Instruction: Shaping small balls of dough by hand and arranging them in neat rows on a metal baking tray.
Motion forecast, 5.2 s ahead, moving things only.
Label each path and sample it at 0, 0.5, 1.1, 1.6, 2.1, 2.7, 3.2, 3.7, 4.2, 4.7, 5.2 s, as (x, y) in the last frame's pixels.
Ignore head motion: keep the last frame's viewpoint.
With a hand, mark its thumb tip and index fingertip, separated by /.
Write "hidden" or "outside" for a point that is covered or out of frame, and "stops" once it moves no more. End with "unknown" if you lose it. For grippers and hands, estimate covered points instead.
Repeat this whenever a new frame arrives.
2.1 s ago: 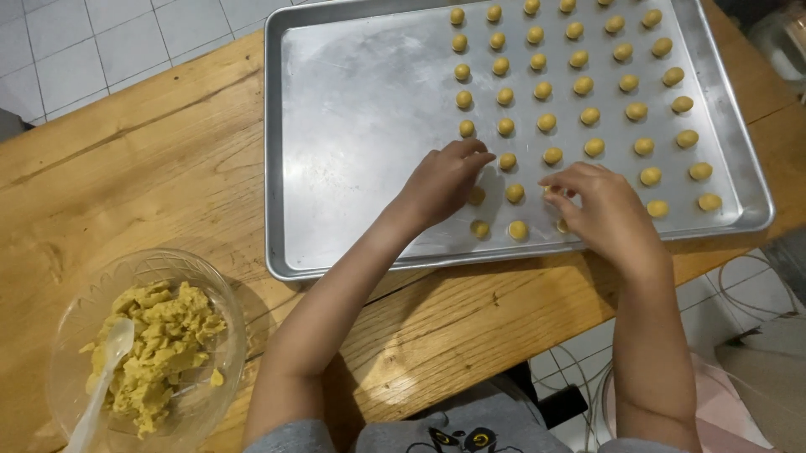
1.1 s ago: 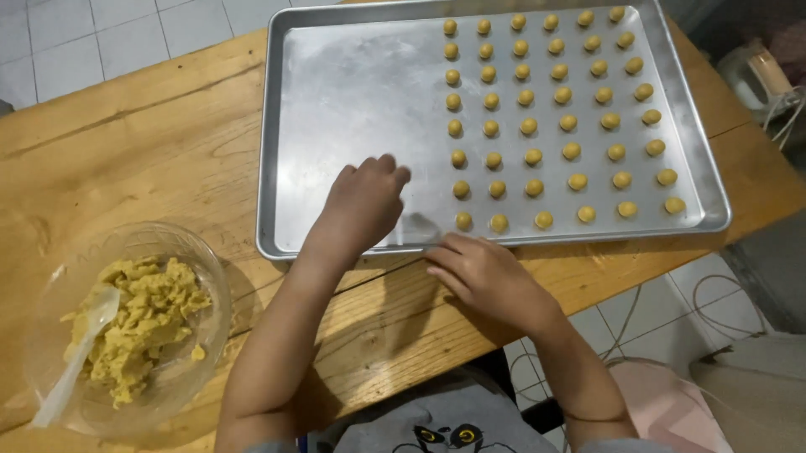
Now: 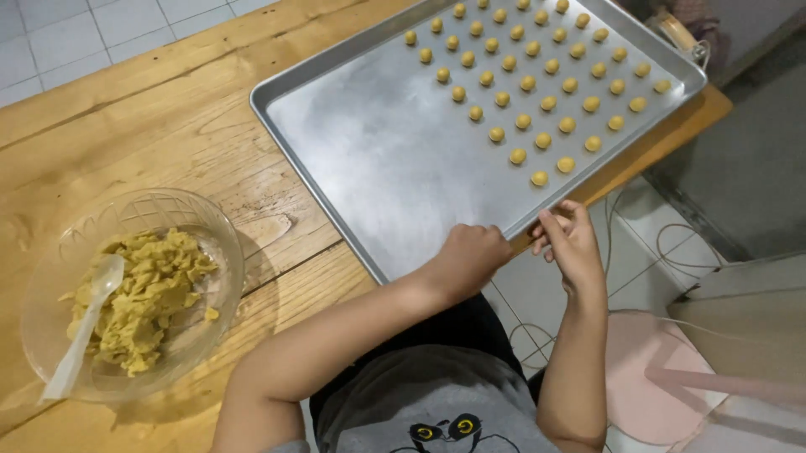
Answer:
metal baking tray: (472, 116) (521, 152) (553, 142) (503, 101) (474, 78) (459, 86) stops
glass bowl of dough: (132, 296) (132, 296) (132, 296) (132, 296) (132, 296) (132, 296) (149, 286) (241, 243) (315, 210) (316, 197) (320, 196)
white plastic spoon: (87, 323) (87, 323) (87, 323) (87, 323) (87, 323) (87, 323) (87, 323) (87, 323) (87, 323) (87, 323) (302, 197)
left hand: (482, 253)/(491, 257) (526, 157)/(516, 139) (427, 109)/(410, 132) (390, 114)/(378, 137) (390, 123)/(377, 138) (2, 317)/(4, 305) (36, 316)/(46, 319) (140, 271)/(147, 277) (224, 253)/(221, 241) (227, 239)/(207, 221) (296, 232)/(281, 237)
right hand: (545, 211)/(554, 202) (656, 221)/(661, 202) (674, 196)/(685, 205) (610, 94)/(644, 107) (554, 47)/(593, 10) (230, 231)/(228, 233) (223, 242)/(205, 224) (312, 197)/(293, 182) (405, 211)/(416, 174) (425, 217)/(427, 191) (362, 187)/(337, 176)

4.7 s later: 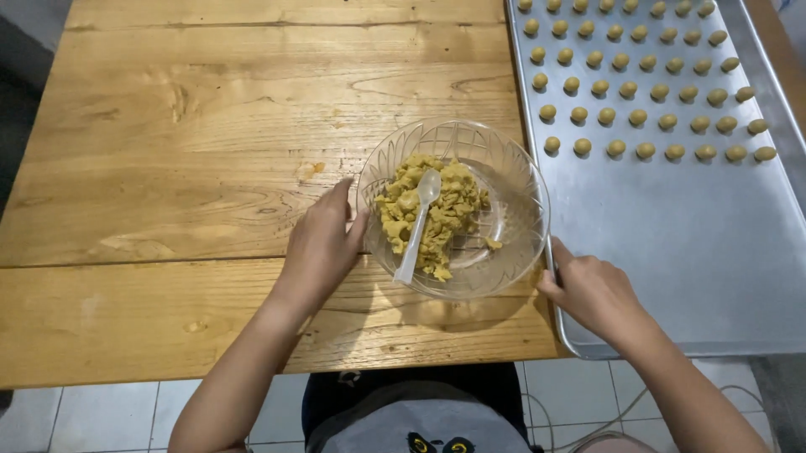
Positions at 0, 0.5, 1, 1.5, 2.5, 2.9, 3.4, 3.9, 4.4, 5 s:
white plastic spoon: (418, 224) (430, 200) (408, 160) (428, 167) (404, 155) (423, 168) (426, 180) (430, 187) (434, 200) (432, 227)
small piece of yellow dough: hidden hidden hidden hidden hidden hidden hidden hidden (479, 202) (470, 222)
left hand: (366, 213)/(352, 185) (424, 235)/(407, 231) (415, 204)/(420, 182) (422, 210)/(427, 188) (396, 204)/(406, 180) (401, 213)/(413, 184) (406, 221)/(418, 199) (416, 229)/(421, 209) (424, 236)/(432, 211) (424, 257)/(439, 241)
right hand: (545, 279)/(554, 251) (509, 226)/(490, 204) (446, 237)/(445, 223) (452, 231)/(449, 230) (461, 245)/(460, 229) (485, 205)/(466, 185) (461, 207)/(457, 199) (482, 208)/(475, 182) (471, 221)/(486, 186) (474, 236)/(455, 219)

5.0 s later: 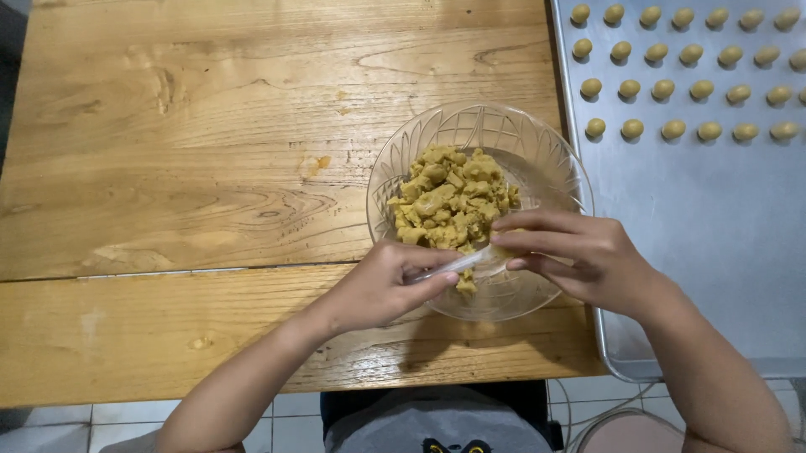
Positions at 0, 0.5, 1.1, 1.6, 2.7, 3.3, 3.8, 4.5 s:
white plastic spoon: (463, 262) (469, 262) (468, 264) (471, 260) (467, 247) (466, 248) (464, 263) (460, 238)
small piece of yellow dough: (506, 243) (511, 240) (514, 239) (513, 238) (509, 221) (510, 221) (499, 234) (501, 209)
left hand: (452, 285)/(468, 263) (455, 288)/(469, 263) (455, 283)/(470, 259) (455, 285)/(469, 259) (452, 275)/(461, 249) (450, 272)/(460, 249) (454, 283)/(466, 259) (442, 264)/(457, 237)
right hand: (512, 259)/(490, 241) (514, 305)/(491, 200) (512, 248)/(488, 227) (548, 278)/(494, 175) (546, 191)/(523, 176) (549, 182)/(521, 171) (502, 232)/(497, 235) (548, 200)/(533, 178)

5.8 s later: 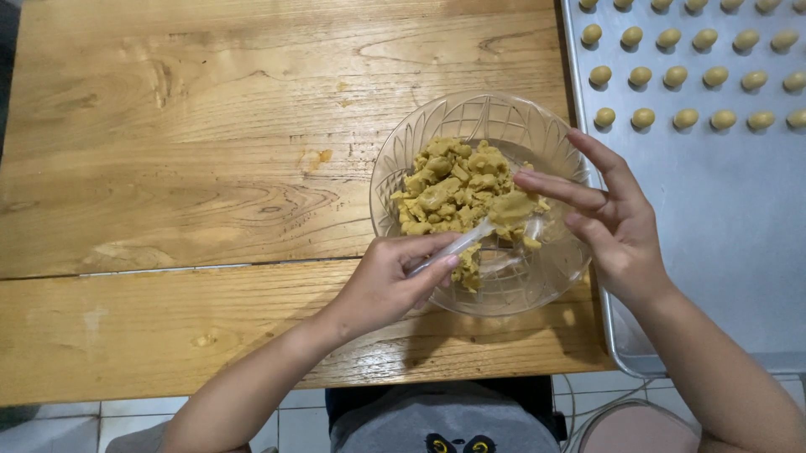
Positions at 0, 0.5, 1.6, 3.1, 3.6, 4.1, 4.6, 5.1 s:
white plastic spoon: (470, 237) (470, 237) (476, 247) (468, 254) (472, 258) (474, 261) (437, 207) (433, 213)
small piece of yellow dough: (511, 208) (510, 207) (520, 223) (513, 227) (510, 228) (511, 226) (582, 185) (550, 210)
left hand: (455, 263)/(465, 236) (455, 263)/(464, 237) (450, 275)/(469, 256) (460, 275)/(474, 247) (463, 286)/(474, 260) (464, 290)/(475, 262) (419, 242)/(426, 211) (574, 223)/(582, 43)
right hand: (567, 210)/(573, 136) (558, 218)/(569, 138) (576, 247)/(613, 175) (499, 247)/(502, 201) (507, 236)/(502, 213) (505, 233)/(505, 212) (577, 190)/(579, 162) (562, 225)/(573, 192)

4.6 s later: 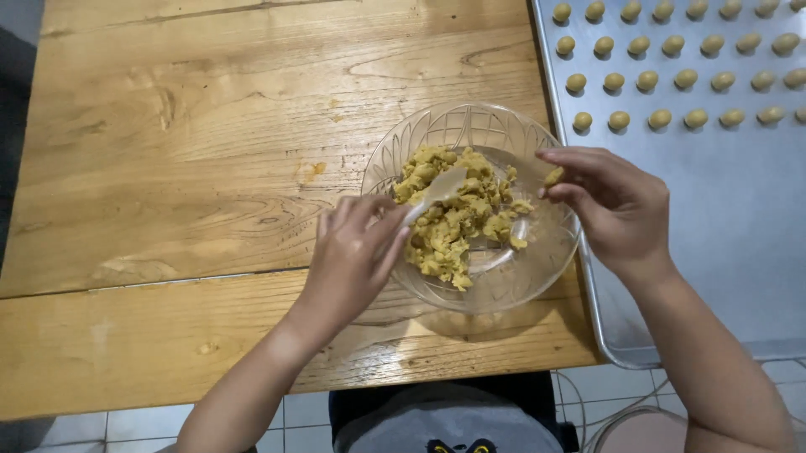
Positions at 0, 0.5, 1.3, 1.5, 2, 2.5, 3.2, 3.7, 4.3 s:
white plastic spoon: (422, 205) (416, 208) (402, 213) stops
small piece of yellow dough: (553, 177) (516, 196) (484, 101) (484, 111) (480, 111) (474, 100) hidden hidden hidden
left hand: (406, 239)/(412, 210) (512, 190)/(527, 45) outside outside outside outside (487, 79)/outside (498, 134)/(587, 11) (474, 102)/(533, 20)
right hand: (549, 183)/(548, 156) (528, 209)/(535, 179) (536, 130)/outside (499, 88)/outside (520, 91)/outside (524, 68)/outside (503, 184)/outside (496, 165)/(458, 2) (460, 230)/(415, 105)

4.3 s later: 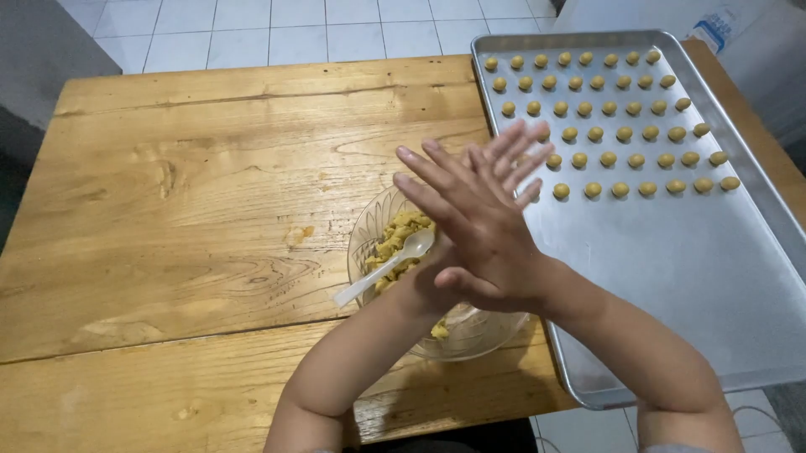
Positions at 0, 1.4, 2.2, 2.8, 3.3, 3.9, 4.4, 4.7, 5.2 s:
small piece of yellow dough: hidden hidden hidden hidden hidden (466, 194) (511, 217) (520, 211) (521, 217)
left hand: (445, 180)/(484, 124) (500, 178)/(552, 147) (505, 161)/(561, 135) (486, 191)/(542, 146) (493, 175)/(519, 128) (462, 128)/(510, 122) (513, 148)/(567, 149) (529, 149)/(586, 154) (534, 156)/(587, 159)
right hand: (440, 275)/(403, 183) (492, 261)/(471, 141) (491, 251)/(460, 146) (468, 230)/(432, 148) (460, 249)/(417, 162) (476, 228)/(475, 192) (501, 222)/(520, 200) (515, 221)/(533, 195) (515, 227)/(535, 204)

